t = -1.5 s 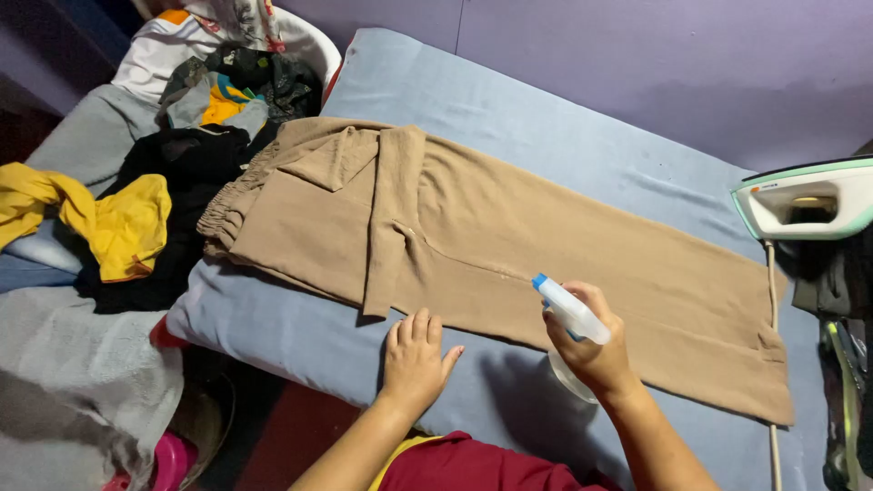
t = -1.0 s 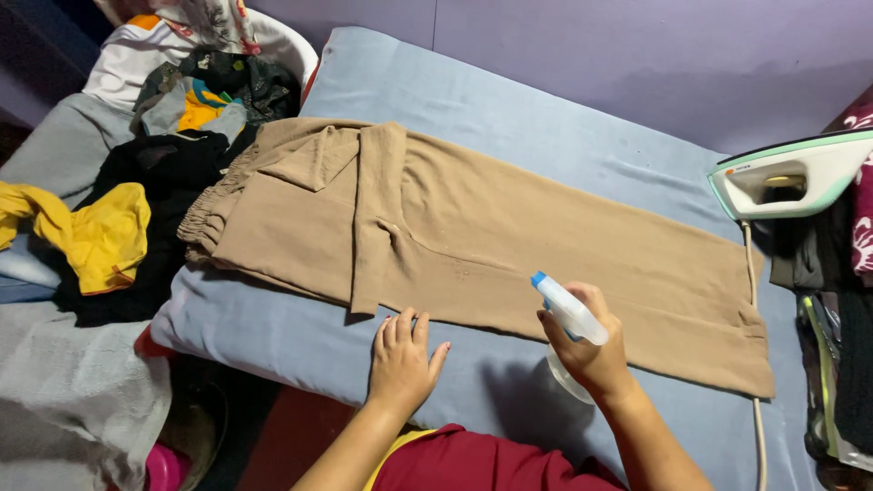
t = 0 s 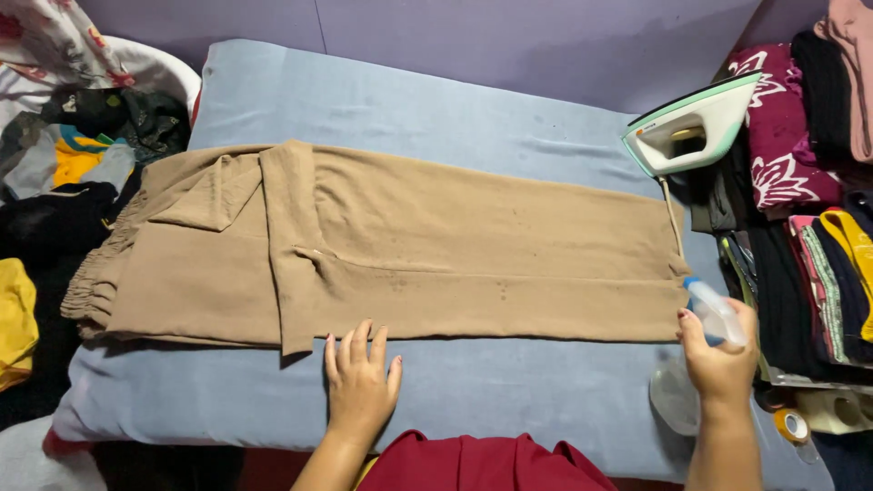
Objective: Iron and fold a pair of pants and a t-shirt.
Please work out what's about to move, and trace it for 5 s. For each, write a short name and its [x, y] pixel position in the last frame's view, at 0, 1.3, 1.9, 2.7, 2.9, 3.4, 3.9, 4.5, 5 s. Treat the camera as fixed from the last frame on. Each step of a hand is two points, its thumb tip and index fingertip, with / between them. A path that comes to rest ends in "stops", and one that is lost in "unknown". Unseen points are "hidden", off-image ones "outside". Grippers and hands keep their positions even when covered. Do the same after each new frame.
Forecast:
clear spray bottle with blue nozzle: [692, 361] [592, 96] stops
white and mint green iron: [689, 131] [689, 131] [689, 131] [689, 131] [698, 130] [582, 223] [429, 241] [360, 204] [365, 206]
left hand: [399, 360]/[380, 328] [470, 335]/[469, 331] [468, 338]/[465, 336] [476, 355]/[469, 339] [480, 354]/[472, 337] [379, 218]/[372, 219] [296, 138]/[303, 136] [281, 148]/[261, 111] [220, 165]/[213, 167]
right hand: [685, 312]/[711, 302] [487, 240]/[486, 234] [504, 223]/[504, 224] [689, 178]/[721, 166] [702, 154]/[726, 139] [621, 212]/[632, 189] [463, 262]/[470, 231] [374, 214]/[385, 190] [394, 224]/[405, 201]

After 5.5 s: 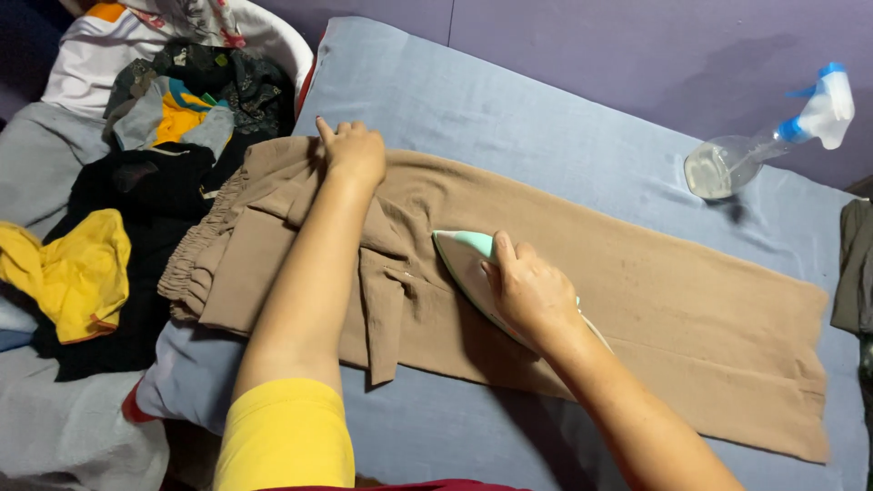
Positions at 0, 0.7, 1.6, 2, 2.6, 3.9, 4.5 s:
white and mint green iron: [494, 282] [451, 238] [444, 223] [483, 238] [498, 215] [521, 282] [562, 278]
left hand: [370, 160]/[368, 142] [374, 188]/[369, 177] [350, 162]/[353, 152] [358, 139]/[355, 141] [351, 142]/[349, 146] [359, 164]/[355, 165] [400, 164]/[364, 125]
right hand: [486, 267]/[500, 243] [435, 224]/[452, 197] [430, 204]/[446, 175] [485, 224]/[501, 202] [494, 189]/[512, 171] [519, 270]/[532, 250] [557, 253]/[579, 237]

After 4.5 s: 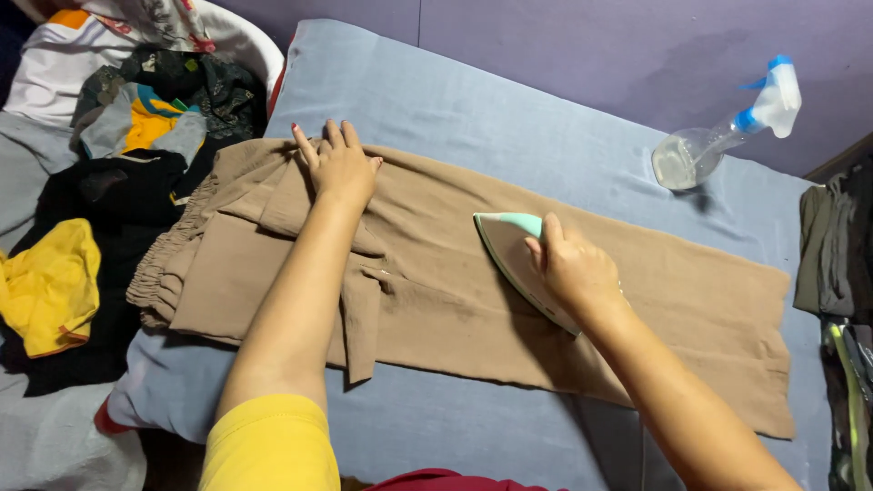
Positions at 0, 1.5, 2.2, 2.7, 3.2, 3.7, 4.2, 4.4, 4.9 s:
white and mint green iron: [528, 265] [636, 319] [773, 337] [761, 339] [800, 405] [702, 405] [674, 418] [633, 421] [716, 440]
tan pants: [457, 277] [460, 300] stops
left hand: [376, 160]/[339, 121] [513, 254]/[484, 207] [514, 259]/[484, 213] [525, 296]/[500, 244] [521, 296]/[500, 246] [440, 402]/[425, 352] [382, 386]/[381, 375] [379, 384]/[378, 377] [367, 381]/[368, 380]
right hand: [528, 243]/[549, 227] [643, 295]/[669, 291] [797, 298]/[835, 311] [789, 302]/[821, 317] [831, 374]/outside [729, 388]/[757, 384] [681, 403]/[722, 406] [636, 417]/[672, 412] [715, 434]/[761, 438]

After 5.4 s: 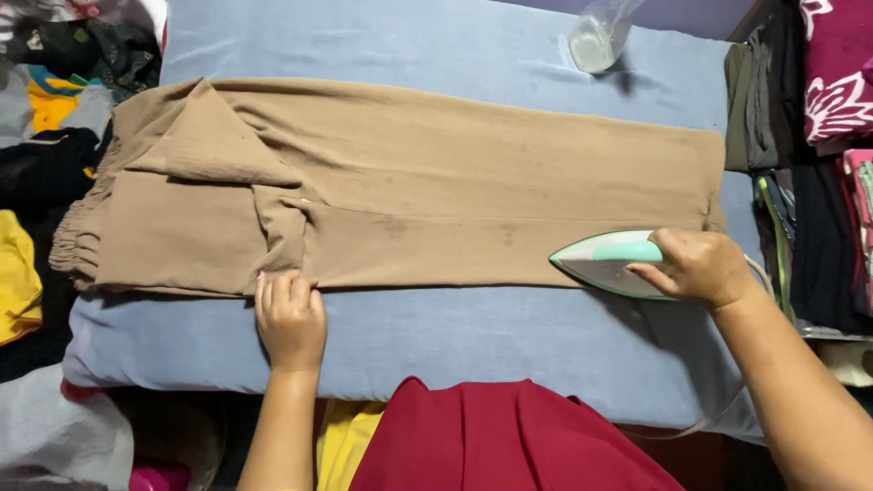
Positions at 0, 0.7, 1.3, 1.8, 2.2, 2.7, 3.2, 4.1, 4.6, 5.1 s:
white and mint green iron: [621, 265] [393, 232] [381, 221] [411, 229] [417, 231] [353, 200] [415, 246] [294, 252] [381, 263] [394, 269]
tan pants: [396, 198] [396, 198] [396, 198] [396, 198] [388, 198] [393, 198] [376, 200] [376, 206] [373, 199] [382, 204]
left hand: [309, 285]/[310, 284] [311, 280]/[308, 282] [308, 277]/[305, 278] [289, 270]/[244, 256] [225, 239]/[220, 234] [202, 182]/[198, 177] [252, 287]/[234, 276] [154, 297]/[156, 307] [165, 296]/[166, 297] [164, 296]/[165, 300]
right hand: [632, 265]/[662, 249] [369, 223]/[403, 207] [362, 211]/[396, 197] [395, 212]/[429, 202] [409, 214]/[433, 198] [336, 175]/[359, 162] [418, 238]/[433, 218] [275, 251]/[298, 228] [384, 262]/[404, 240] [394, 268]/[419, 250]

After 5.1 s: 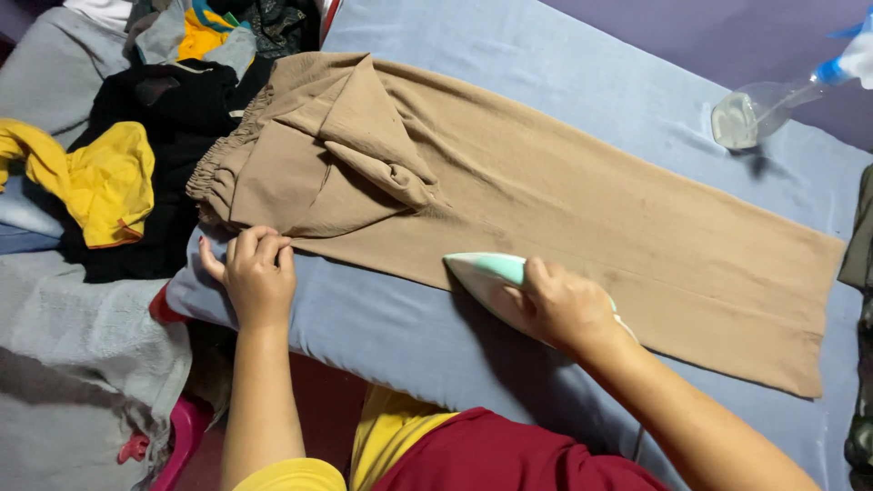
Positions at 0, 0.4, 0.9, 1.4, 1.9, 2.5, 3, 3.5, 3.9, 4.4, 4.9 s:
white and mint green iron: [507, 292] [659, 349] [649, 340] [815, 431] [798, 300] [821, 357] [858, 299] [862, 394] [731, 275] [833, 266] outside
left hand: [285, 243]/[285, 247] [291, 242]/[293, 246] [517, 277]/[513, 225] [524, 280]/[518, 229] [582, 272]/[572, 215] [610, 238]/[587, 184] [622, 212]/[606, 154] [617, 211]/[597, 155] [610, 204]/[591, 153] [612, 201]/[591, 151] [621, 199]/[601, 146]
right hand: [508, 291]/[539, 282] [668, 346]/[699, 340] [607, 321]/[637, 321] [828, 406]/[859, 425] [814, 262]/[849, 278] [840, 324]/outside outside outside [730, 248]/[753, 250] [869, 231]/outside outside

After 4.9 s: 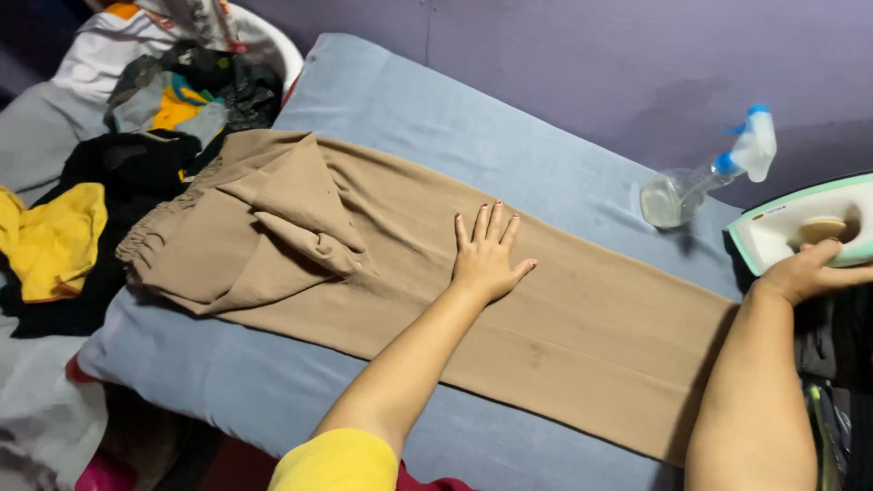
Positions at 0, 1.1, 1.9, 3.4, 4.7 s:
white and mint green iron: [808, 232] [770, 234] [770, 234] [764, 297] [414, 243]
tan pants: [443, 280] [443, 280] [429, 277] [433, 280] [415, 262]
left hand: [533, 263]/[513, 214] [428, 176]/[380, 143] [363, 142]/[369, 140] [355, 159]/[344, 143] [353, 179]/[346, 139]
right hand: [833, 242]/outside [559, 308]/[579, 282] [444, 345]/[447, 307] [789, 308]/[790, 303] [417, 222]/[437, 208]

